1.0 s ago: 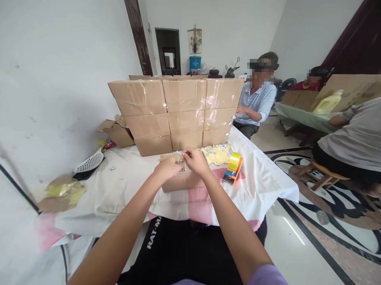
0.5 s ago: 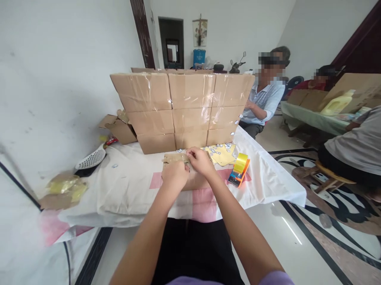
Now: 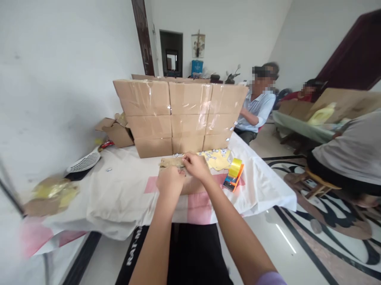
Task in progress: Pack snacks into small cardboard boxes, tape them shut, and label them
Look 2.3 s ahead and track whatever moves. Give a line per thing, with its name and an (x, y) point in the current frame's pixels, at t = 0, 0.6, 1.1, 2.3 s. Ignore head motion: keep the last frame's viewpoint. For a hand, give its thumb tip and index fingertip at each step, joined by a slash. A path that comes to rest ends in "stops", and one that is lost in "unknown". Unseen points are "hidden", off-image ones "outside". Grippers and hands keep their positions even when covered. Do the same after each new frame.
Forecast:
small taped cardboard box: (183, 175) (182, 176) (177, 177) (176, 173)
left hand: (182, 171)/(180, 176) (184, 173)/(180, 176) (185, 180)/(183, 179) (184, 188)/(184, 176)

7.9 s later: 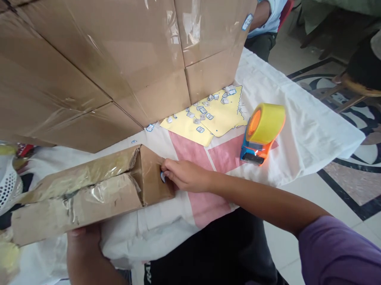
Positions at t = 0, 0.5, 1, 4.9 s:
small taped cardboard box: (95, 194) (89, 190) hidden (263, 46)
small white label sticker: (163, 177) (157, 177) (158, 174) (263, 58)
left hand: (83, 224)/(81, 191) (77, 211)/(80, 189) unknown
right hand: (165, 175)/(167, 176) (158, 178)/(158, 174) (162, 181)/(153, 170) unknown

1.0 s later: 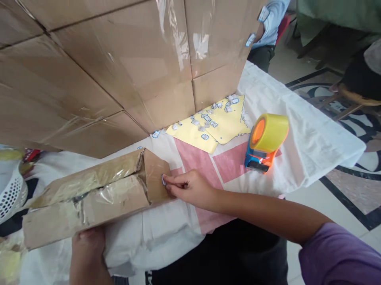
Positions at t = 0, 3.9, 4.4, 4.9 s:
small cardboard box with torn flaps: hidden outside outside (82, 188)
small white label sticker: (164, 180) (265, 70) stops

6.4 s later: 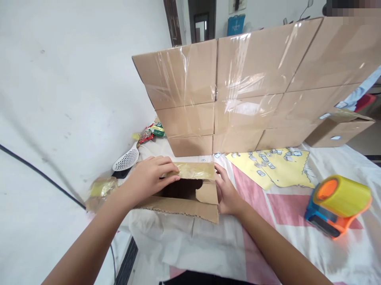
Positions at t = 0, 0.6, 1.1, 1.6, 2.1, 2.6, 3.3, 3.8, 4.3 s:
small cardboard box with torn flaps: (182, 190) (189, 180) (187, 219) (201, 225) (204, 254) (215, 258) (217, 273) outside outside
left hand: (177, 177)/(176, 175) (179, 168)/(177, 172) (179, 181)/(176, 187) (188, 209)/(184, 216) (199, 242)/(181, 246) (208, 262)/(189, 267) (177, 261)/(163, 281) (189, 280)/outside outside
right hand: (205, 204)/(208, 170) (219, 190)/(215, 165) (186, 199)/(184, 209) (189, 217)/(190, 237) (192, 236)/(204, 253) (208, 252)/(223, 277) outside outside (222, 251)/(217, 245)

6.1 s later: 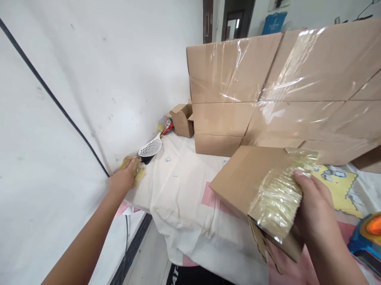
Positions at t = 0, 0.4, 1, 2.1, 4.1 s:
small cardboard box with torn flaps: (262, 194) (253, 210) (234, 177) (223, 179) (260, 214)
scrap of yellowish clear tape: hidden hidden hidden (218, 154) (102, 148)
left hand: (135, 171)/(136, 158) (152, 187)/(151, 178) (218, 208)/(207, 169) (218, 152)/(209, 154) (100, 130)/(110, 144)
right hand: (291, 171)/(290, 177) (283, 171)/(273, 168) (226, 207)/(225, 202) (237, 160)/(234, 163) (284, 230)/(269, 229)

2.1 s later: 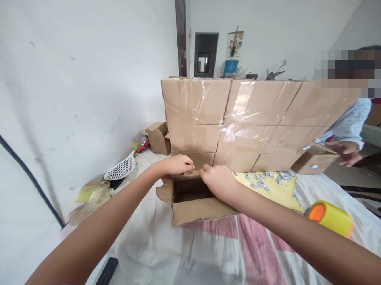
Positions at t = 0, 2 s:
small cardboard box with torn flaps: (199, 196) (232, 226)
scrap of yellowish clear tape: (193, 171) (52, 178)
left hand: (194, 169)/(185, 172) (53, 156)/(66, 172)
right hand: (211, 175)/(208, 178) (252, 237)/(241, 241)

